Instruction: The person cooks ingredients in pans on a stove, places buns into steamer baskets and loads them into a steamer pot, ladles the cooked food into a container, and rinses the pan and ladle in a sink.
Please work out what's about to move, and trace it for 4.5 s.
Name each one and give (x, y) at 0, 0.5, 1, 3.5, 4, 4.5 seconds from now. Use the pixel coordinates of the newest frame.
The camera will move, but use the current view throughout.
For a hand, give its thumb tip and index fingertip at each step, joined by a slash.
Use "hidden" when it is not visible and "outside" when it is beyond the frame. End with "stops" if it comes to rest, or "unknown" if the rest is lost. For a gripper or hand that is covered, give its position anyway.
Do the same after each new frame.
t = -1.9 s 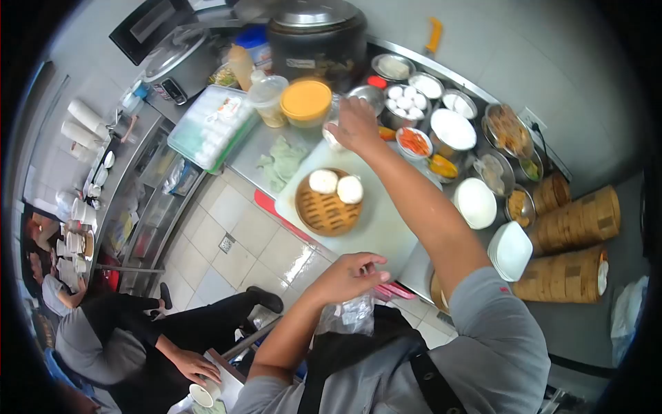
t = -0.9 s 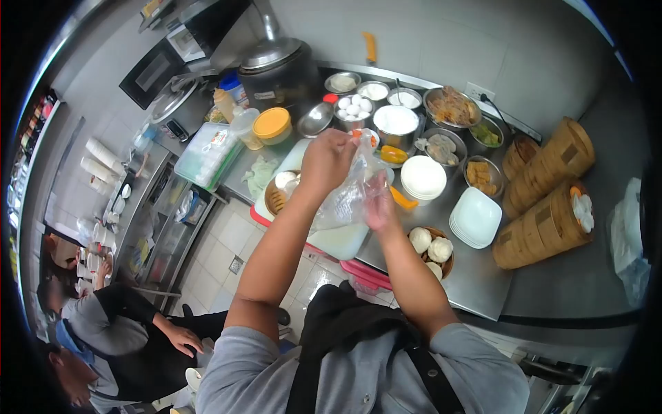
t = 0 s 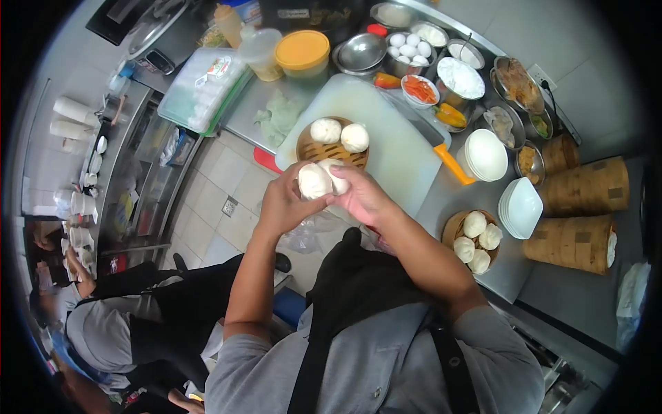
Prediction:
bamboo steamer basket: (332, 150) (332, 150) (332, 150) (460, 284) (517, 379) (546, 397)
bamboo steamer basket: (472, 241) (472, 241) (472, 241) (477, 376) outside outside
white bun: (335, 176) (338, 167) (389, 179) hidden hidden hidden
white bun: (313, 181) (321, 158) (376, 172) hidden hidden hidden
clear plastic bag: (308, 230) (245, 154) (355, 215) hidden hidden hidden
clear plastic bag: (298, 239) (279, 186) (352, 234) hidden hidden hidden
left hand: (331, 195)/(312, 156) (318, 171)/(311, 151) (353, 165)/(352, 174) (462, 269)/(455, 265) (527, 367)/(524, 365) (554, 388)/(551, 385)
right hand: (337, 162)/(326, 160) (329, 176)/(347, 154) (353, 243)/(371, 189) (472, 394)/(462, 393) outside outside

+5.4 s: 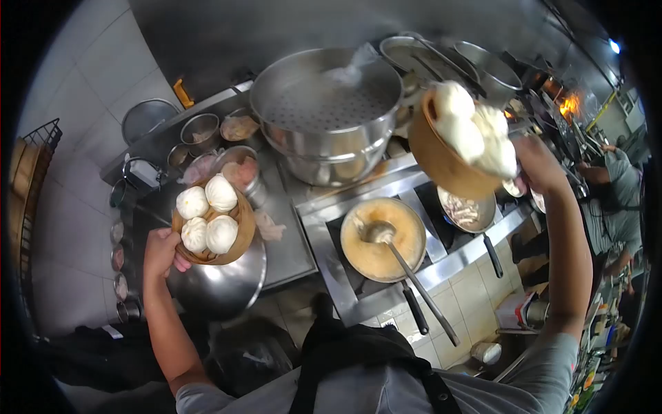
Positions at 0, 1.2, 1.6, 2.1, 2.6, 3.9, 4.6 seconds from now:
bamboo steamer basket: (213, 223) (282, 103) (344, 96) (353, 109) (353, 114) (355, 106) (355, 106)
bamboo steamer basket: (462, 140) hidden (289, 93) stops
domed steel steamer lid: (219, 277) (219, 277) (219, 277) (219, 277) (219, 277) (218, 261) (152, 237)
left hand: (178, 232)/(186, 239) (232, 92)/(234, 104) (317, 81)/(317, 85) (327, 97)/(322, 101) (354, 100)/(338, 88) (188, 237)/(175, 246) (96, 193)/(86, 207)
right hand: (506, 140)/(504, 160) (291, 49)/(312, 38) (365, 62)/(370, 61) (370, 84)/(370, 84) (360, 111)/(368, 96) (511, 235)/(518, 219) (531, 341)/(535, 335)

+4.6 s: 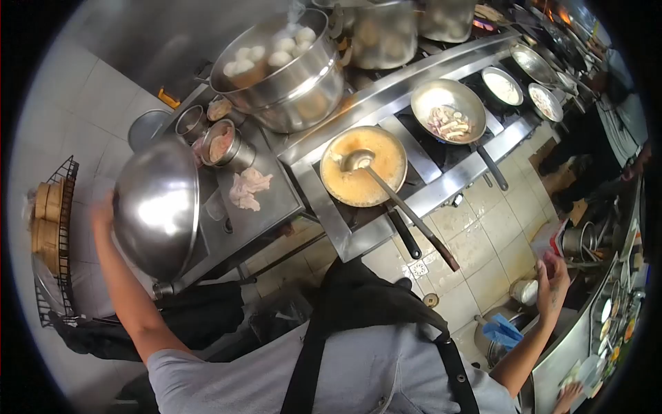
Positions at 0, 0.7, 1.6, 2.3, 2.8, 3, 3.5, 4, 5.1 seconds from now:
domed steel steamer lid: (157, 208) (265, 37) (270, 48) stops
frying pan with black handle: (363, 166) (363, 166) (363, 166) (363, 166) (363, 166) (363, 166) (364, 166) (368, 168) (550, 263)
long metal ladle: (398, 203) (398, 203) (398, 203) (398, 203) (398, 203) (398, 203) (393, 195) (416, 204) (531, 375)
left hand: (110, 188)/(106, 202) outside/(214, 1) (245, 0)/(230, 8) outside/(230, 9) outside (292, 149)/(297, 162) (405, 231)/(414, 229) (401, 248)/(394, 246) (503, 345)/(505, 339)
right hand: (542, 261)/(549, 254) (513, 244)/(523, 235) (501, 238)/(513, 228) (498, 232)/(509, 220) (472, 212)/(483, 211) (430, 234)/(439, 206) (424, 236)/(430, 220) (438, 250)/(443, 248) (543, 401)/outside

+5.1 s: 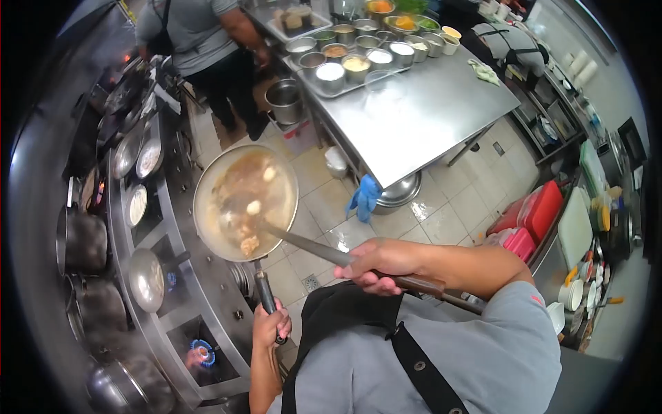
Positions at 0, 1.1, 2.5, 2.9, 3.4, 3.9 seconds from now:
frying pan with black handle: (246, 202) (345, 97) (329, 123) (345, 115) (361, 112) (356, 117)
long metal ladle: (333, 255) (466, 94) (464, 119) (430, 129) (465, 132) (481, 122)
left hand: (283, 308)/(278, 305) (371, 183)/(364, 180) (341, 215)/(337, 210) (368, 207)/(361, 204) (420, 193)/(413, 191) (422, 198)/(416, 196)
right hand: (341, 268)/(371, 272) (503, 112)/(488, 114) (487, 160)/(488, 148) (460, 167)/(457, 161) (497, 143)/(488, 149) (513, 130)/(504, 136)

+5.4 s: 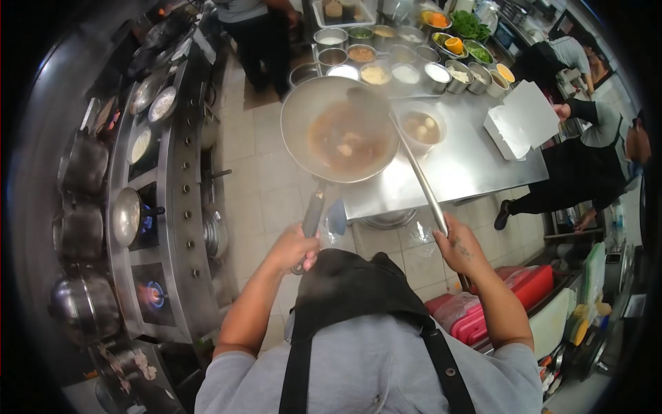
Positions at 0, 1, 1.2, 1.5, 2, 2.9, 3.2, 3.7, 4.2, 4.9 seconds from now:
frying pan with black handle: (339, 129) (361, 133) (363, 128) (352, 127) (336, 122) (352, 129) (359, 131) (361, 134) (344, 146) (318, 153)
long metal ladle: (419, 176) (461, 201) (489, 182) (496, 176) (468, 182) (432, 203) (445, 212) (501, 183) (507, 182) (481, 174)
left hand: (320, 243)/(313, 239) (352, 249)/(346, 243) (354, 245)/(347, 240) (340, 241)/(333, 235) (319, 235)/(312, 231) (330, 243)/(325, 238) (346, 248)/(340, 243) (357, 250)/(350, 246) (351, 265)/(344, 262) (334, 274)/(329, 269)
right hand: (438, 229)/(441, 218) (499, 233)/(484, 234) (526, 218)/(509, 215) (516, 201)/(505, 199) (469, 228)/(467, 223) (463, 245)/(454, 240) (483, 243)/(468, 243) (530, 215)/(516, 213) (523, 206)/(513, 206) (490, 226)/(492, 214)

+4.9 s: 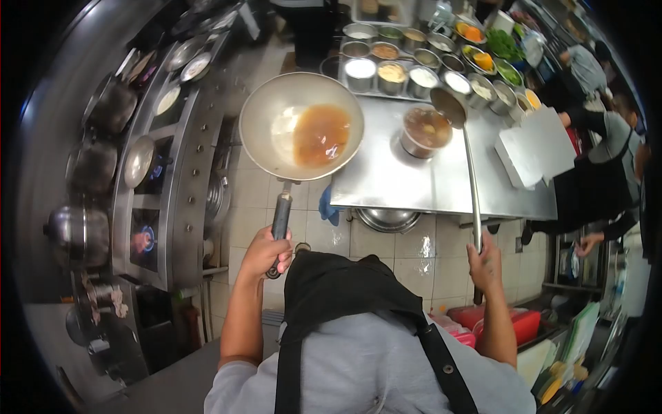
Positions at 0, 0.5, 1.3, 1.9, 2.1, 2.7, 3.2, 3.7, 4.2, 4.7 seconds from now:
frying pan with black handle: (301, 126) (156, 151) (75, 303) (116, 358) (115, 359) (122, 361) (110, 355) stops
long metal ladle: (473, 186) (345, 147) (94, 217) (96, 331) (99, 339) (107, 346) (113, 347) (106, 339) (111, 351) (98, 337)
left hand: (290, 244)/(287, 238) (186, 239)/(185, 237) (104, 309)/(104, 310) (125, 353)/(128, 358) (124, 356)/(125, 358) (129, 354)/(131, 358) (125, 354)/(126, 357) (126, 358)/(128, 359) (126, 355)/(126, 357) (130, 362)/(131, 363)
right hand: (472, 243)/(477, 231) (329, 205)/(338, 207) (117, 237)/(118, 232) (107, 334)/(107, 331) (107, 339)/(106, 336) (112, 347)/(113, 343) (117, 348)/(119, 347) (109, 336)/(109, 333) (110, 348)/(113, 351) (108, 337)/(104, 333)

